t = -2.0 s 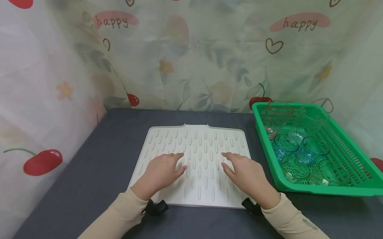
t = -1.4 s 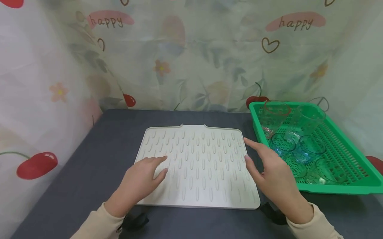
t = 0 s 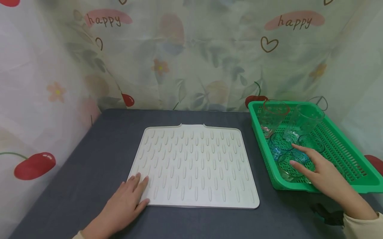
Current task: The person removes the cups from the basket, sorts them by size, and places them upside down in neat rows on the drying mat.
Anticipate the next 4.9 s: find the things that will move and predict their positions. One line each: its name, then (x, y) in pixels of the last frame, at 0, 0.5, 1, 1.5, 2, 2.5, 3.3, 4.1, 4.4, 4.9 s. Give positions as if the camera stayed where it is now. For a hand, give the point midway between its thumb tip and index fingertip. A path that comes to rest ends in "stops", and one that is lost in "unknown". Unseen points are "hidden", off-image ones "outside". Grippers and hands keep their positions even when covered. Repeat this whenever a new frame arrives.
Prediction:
pale green glass cup: (292, 167) (292, 167) (291, 168) (291, 168) (291, 168) (293, 166) (303, 149) (261, 145) (234, 157) (218, 171)
right hand: (287, 151) (280, 158) (280, 161) (281, 163) (281, 163) (285, 160) (298, 142) (256, 140) (230, 151) (214, 167)

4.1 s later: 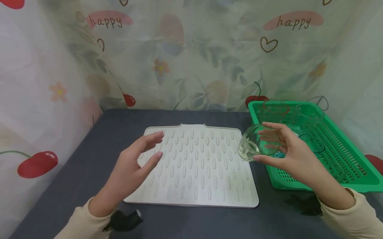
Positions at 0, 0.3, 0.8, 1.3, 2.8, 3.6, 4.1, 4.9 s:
pale green glass cup: (259, 143) (232, 154) (216, 168) (213, 173) (206, 168) (205, 166) (208, 165) (210, 156)
left hand: (165, 145) (191, 156) (205, 168) (207, 169) (203, 165) (197, 163) (193, 163) (172, 163)
right hand: (255, 139) (229, 150) (213, 166) (210, 170) (206, 169) (210, 172) (215, 168) (219, 155)

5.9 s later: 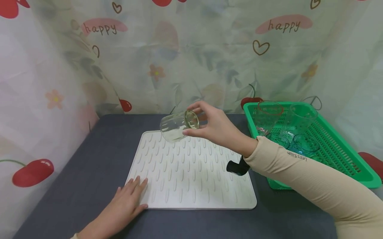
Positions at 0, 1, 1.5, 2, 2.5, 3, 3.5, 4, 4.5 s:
pale green glass cup: (178, 125) (165, 132) (163, 135) (160, 138) stops
right hand: (186, 122) (165, 126) (161, 127) (158, 130) (158, 131) (157, 132) (157, 132) (157, 130) (163, 125)

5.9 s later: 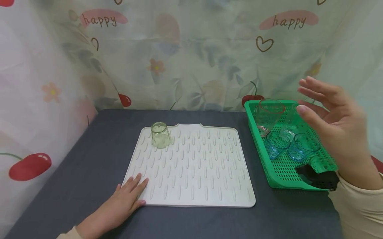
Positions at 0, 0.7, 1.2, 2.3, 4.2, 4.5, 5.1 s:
pale green glass cup: (320, 166) (320, 166) (320, 166) (319, 169) (323, 163) (322, 154) (306, 142)
right hand: (298, 96) (354, 116) (325, 140) (314, 158) (315, 153) (315, 145) (302, 134)

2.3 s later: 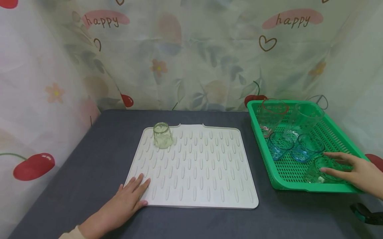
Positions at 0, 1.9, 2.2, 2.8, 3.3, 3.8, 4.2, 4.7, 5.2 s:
pale green glass cup: (324, 171) (328, 164) (327, 155) (311, 143) (289, 140) (251, 144) (231, 154) (218, 164) (214, 166)
right hand: (318, 159) (320, 154) (320, 146) (306, 134) (284, 132) (248, 139) (228, 150) (215, 160) (210, 164)

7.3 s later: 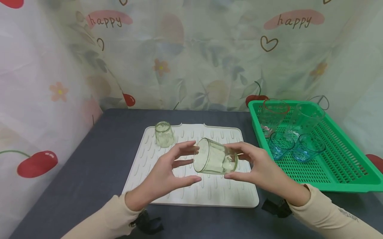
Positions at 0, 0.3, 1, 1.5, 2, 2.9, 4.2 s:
pale green glass cup: (215, 157) (218, 156) (211, 159) (202, 158) (197, 155) (190, 136) (186, 135)
left hand: (198, 158) (183, 157) (156, 177) (156, 184) (156, 185) unknown
right hand: (223, 160) (225, 156) (217, 152) (205, 151) (198, 147) (188, 129) (182, 129)

